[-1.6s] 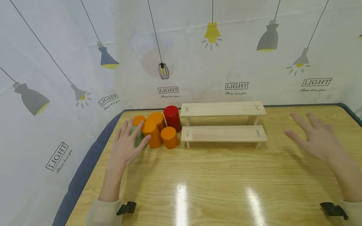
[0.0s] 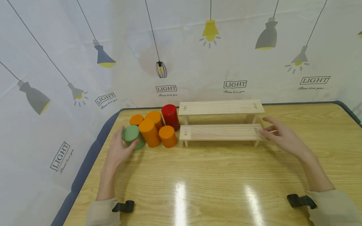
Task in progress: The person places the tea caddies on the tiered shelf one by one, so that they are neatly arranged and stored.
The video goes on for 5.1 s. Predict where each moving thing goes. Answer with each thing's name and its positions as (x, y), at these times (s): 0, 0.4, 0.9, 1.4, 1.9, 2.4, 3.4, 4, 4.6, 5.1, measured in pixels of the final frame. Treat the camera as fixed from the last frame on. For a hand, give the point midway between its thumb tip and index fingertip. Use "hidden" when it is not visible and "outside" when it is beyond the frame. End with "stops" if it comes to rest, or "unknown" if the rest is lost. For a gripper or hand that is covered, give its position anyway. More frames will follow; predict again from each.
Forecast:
green tea caddy: (134, 137) (134, 137) (133, 137) (128, 134) (124, 126) (132, 121) (172, 124) (183, 125) (188, 126) (189, 126)
left hand: (133, 133) (133, 132) (135, 133) (130, 130) (126, 122) (133, 118) (173, 121) (184, 122) (189, 121) (189, 121)

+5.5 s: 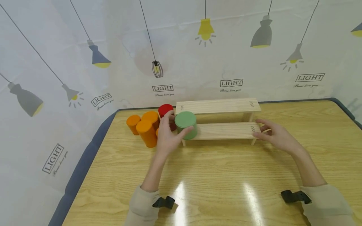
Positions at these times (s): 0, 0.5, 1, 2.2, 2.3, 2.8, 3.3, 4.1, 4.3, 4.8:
tall orange tea caddy: (147, 133) (147, 133) (147, 133) (147, 133) (147, 133) (146, 132) (144, 125) (165, 127) (175, 127) (196, 126)
left hand: (184, 119) (175, 117) (160, 120) (147, 127) (148, 127) (147, 125) (147, 119) (166, 122) (176, 122) (195, 120)

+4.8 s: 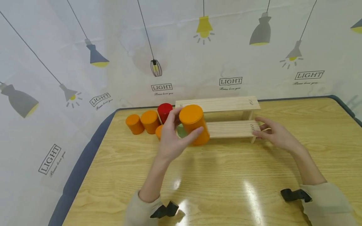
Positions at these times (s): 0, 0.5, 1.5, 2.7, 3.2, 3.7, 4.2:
tall orange tea caddy: (195, 124) (204, 120) (217, 117) (221, 117) stops
left hand: (194, 119) (204, 114) (218, 111) (221, 110) (220, 107) (209, 107) (189, 109)

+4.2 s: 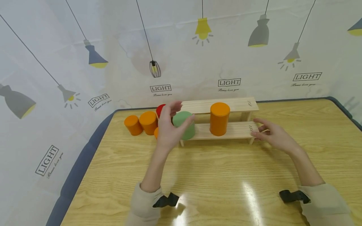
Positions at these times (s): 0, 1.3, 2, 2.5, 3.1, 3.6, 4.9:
short orange tea caddy: (157, 134) (157, 134) (163, 136) (162, 134) (158, 127) (157, 120) (212, 121)
left hand: (188, 110) (163, 125) (165, 130) (164, 130) (160, 122) (160, 114) (215, 117)

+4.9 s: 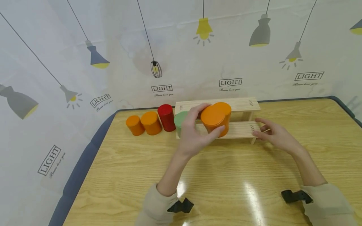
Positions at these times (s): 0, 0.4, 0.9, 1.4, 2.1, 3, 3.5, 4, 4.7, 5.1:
short orange tea caddy: (214, 121) (233, 125) (245, 129) (250, 127) (251, 124) (249, 121) stops
left hand: (216, 117) (233, 122) (245, 127) (248, 123) (247, 119) (246, 117) (247, 115) (251, 113) (245, 108) (226, 107)

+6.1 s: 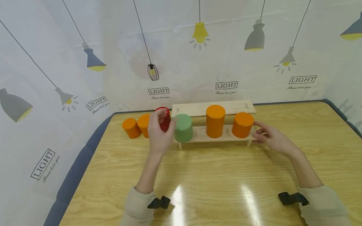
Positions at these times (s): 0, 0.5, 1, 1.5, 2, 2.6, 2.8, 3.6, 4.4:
red tea caddy: (164, 120) (164, 120) (164, 120) (163, 120) (163, 121) (161, 113) (160, 109) (172, 99) (181, 98)
left hand: (171, 114) (161, 116) (160, 114) (163, 113) (163, 114) (160, 105) (160, 101) (172, 91) (180, 90)

